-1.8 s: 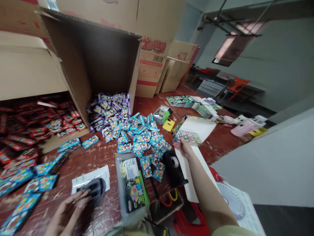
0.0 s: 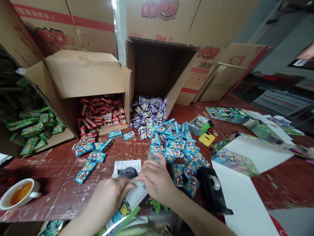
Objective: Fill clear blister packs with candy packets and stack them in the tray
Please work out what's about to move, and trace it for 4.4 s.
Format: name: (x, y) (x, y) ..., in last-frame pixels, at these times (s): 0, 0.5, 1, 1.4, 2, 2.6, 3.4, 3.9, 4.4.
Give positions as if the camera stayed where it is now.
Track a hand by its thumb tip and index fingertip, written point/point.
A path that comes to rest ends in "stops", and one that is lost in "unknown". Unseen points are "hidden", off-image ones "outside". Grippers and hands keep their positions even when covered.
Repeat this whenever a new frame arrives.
clear pack with green-black card: (127, 205) (117, 192) (118, 186) (105, 172) (115, 167) (124, 170) (118, 172) (107, 181) (109, 200)
blue candy packet: hidden hidden hidden hidden hidden (169, 146) (127, 170) (142, 165) (128, 153)
left hand: (129, 184)/(126, 189) (119, 173)/(122, 174) (119, 161)/(117, 161) (106, 154)/(100, 157) (126, 171)/(121, 156) (118, 166)/(118, 162) (113, 159)/(113, 148) (103, 164)/(105, 160) (111, 172)/(117, 175)
right hand: (143, 171)/(143, 177) (131, 166)/(132, 157) (124, 173)/(130, 174) (120, 204)/(125, 174) (126, 182)/(128, 174) (169, 150)/(169, 142) (130, 172)/(130, 168) (141, 161)/(144, 150) (128, 156)/(128, 146)

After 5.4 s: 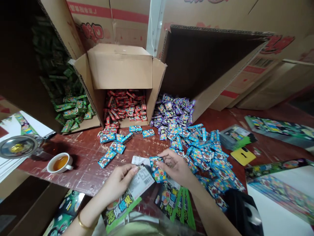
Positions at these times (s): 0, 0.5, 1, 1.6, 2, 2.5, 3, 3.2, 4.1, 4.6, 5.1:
clear pack with green-black card: (128, 197) (130, 187) (127, 177) (123, 175) (121, 171) (113, 163) (108, 169) (108, 175) (120, 185) (107, 182) (98, 174)
blue candy packet: (158, 169) (144, 164) hidden hidden hidden hidden hidden hidden hidden hidden hidden
purple candy packet: hidden hidden (163, 132) (147, 159) hidden hidden hidden hidden hidden hidden hidden
red candy packet: hidden hidden hidden hidden hidden (130, 113) (137, 118) (144, 124) (140, 157) hidden hidden
left hand: (138, 169)/(139, 178) (138, 167)/(140, 168) (132, 157)/(134, 162) (135, 154)/(135, 162) (128, 147)/(129, 156) (116, 146)/(117, 157) (114, 148)/(114, 159) (115, 152)/(117, 161) (127, 158)/(130, 166) (109, 152)/(114, 158) (84, 162)/(94, 162)
right hand: (156, 166)/(157, 162) (147, 168)/(150, 165) (165, 139)/(161, 127) (157, 165)/(139, 152) (139, 168)/(144, 140) (130, 118)/(129, 109) (138, 129)/(138, 123) (142, 127)/(144, 124) (137, 159)/(138, 153) (120, 155)/(122, 155) (84, 134)/(84, 130)

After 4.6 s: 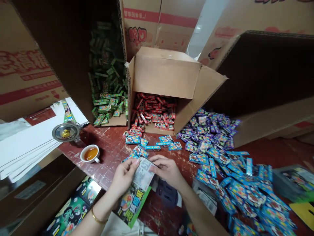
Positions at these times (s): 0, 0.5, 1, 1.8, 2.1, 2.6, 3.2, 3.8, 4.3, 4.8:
clear pack with green-black card: (136, 192) (123, 178) (116, 172) (135, 201) (150, 204) (158, 219) (158, 219) (154, 235) stops
green candy packet: hidden (97, 118) (102, 117) (165, 171) (182, 176) (179, 176) (166, 173) (159, 194) (159, 189) (159, 191)
left hand: (141, 160)/(142, 166) (112, 161)/(119, 162) (106, 158)/(112, 159) (145, 170)/(145, 177) (157, 171)/(157, 176) (157, 183)/(158, 182) (153, 182)/(154, 182) (154, 195)/(150, 190) (155, 193)/(142, 184) (157, 195)/(143, 183)
right hand: (151, 166)/(151, 165) (113, 131)/(113, 127) (104, 126)/(105, 117) (175, 181)/(166, 162) (186, 191)/(176, 158) (175, 173)/(171, 165) (164, 173)/(163, 167) (159, 199)/(156, 189) (167, 198)/(172, 188) (168, 206)/(173, 193)

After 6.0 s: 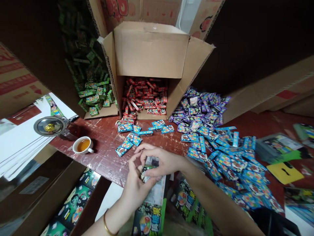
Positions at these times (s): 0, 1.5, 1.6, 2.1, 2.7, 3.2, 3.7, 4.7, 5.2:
clear pack with green-black card: (150, 202) (148, 209) (148, 208) (149, 206) (147, 194) (147, 196) (149, 205) (143, 183) (150, 207)
left hand: (157, 175)/(142, 156) (147, 167)/(147, 170) (149, 167)/(147, 170) (151, 171)/(150, 169) (152, 161)/(148, 162) (151, 162)/(148, 163) (159, 174)/(151, 167) (145, 164)/(132, 149) (146, 172)/(142, 172)
right hand: (145, 175)/(143, 168) (153, 171)/(153, 170) (155, 171)/(154, 170) (158, 167)/(157, 170) (159, 149)/(159, 150) (159, 147)/(162, 136) (152, 165)/(155, 147) (157, 194)/(168, 165) (159, 176)/(169, 163)

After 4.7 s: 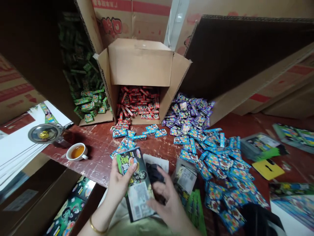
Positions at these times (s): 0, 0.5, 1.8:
clear pack with green-black card: (136, 184) (142, 207) (144, 211)
left hand: (137, 165)/(125, 153) (139, 173)/(135, 174) (146, 171)/(146, 171)
right hand: (149, 194)/(159, 166) (151, 176)/(160, 164) (155, 172)/(159, 160)

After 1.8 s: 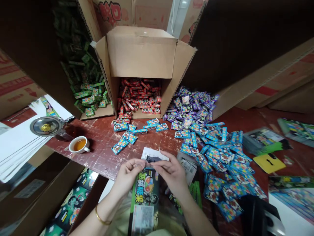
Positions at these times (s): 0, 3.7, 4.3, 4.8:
clear pack with green-black card: (145, 200) outside hidden hidden
left hand: (147, 163)/(147, 163) (162, 168)/(158, 158) (184, 205)/(187, 179) (181, 178)/(184, 163)
right hand: (155, 165)/(160, 153) outside (183, 166)/(188, 165) (190, 172)/(192, 176)

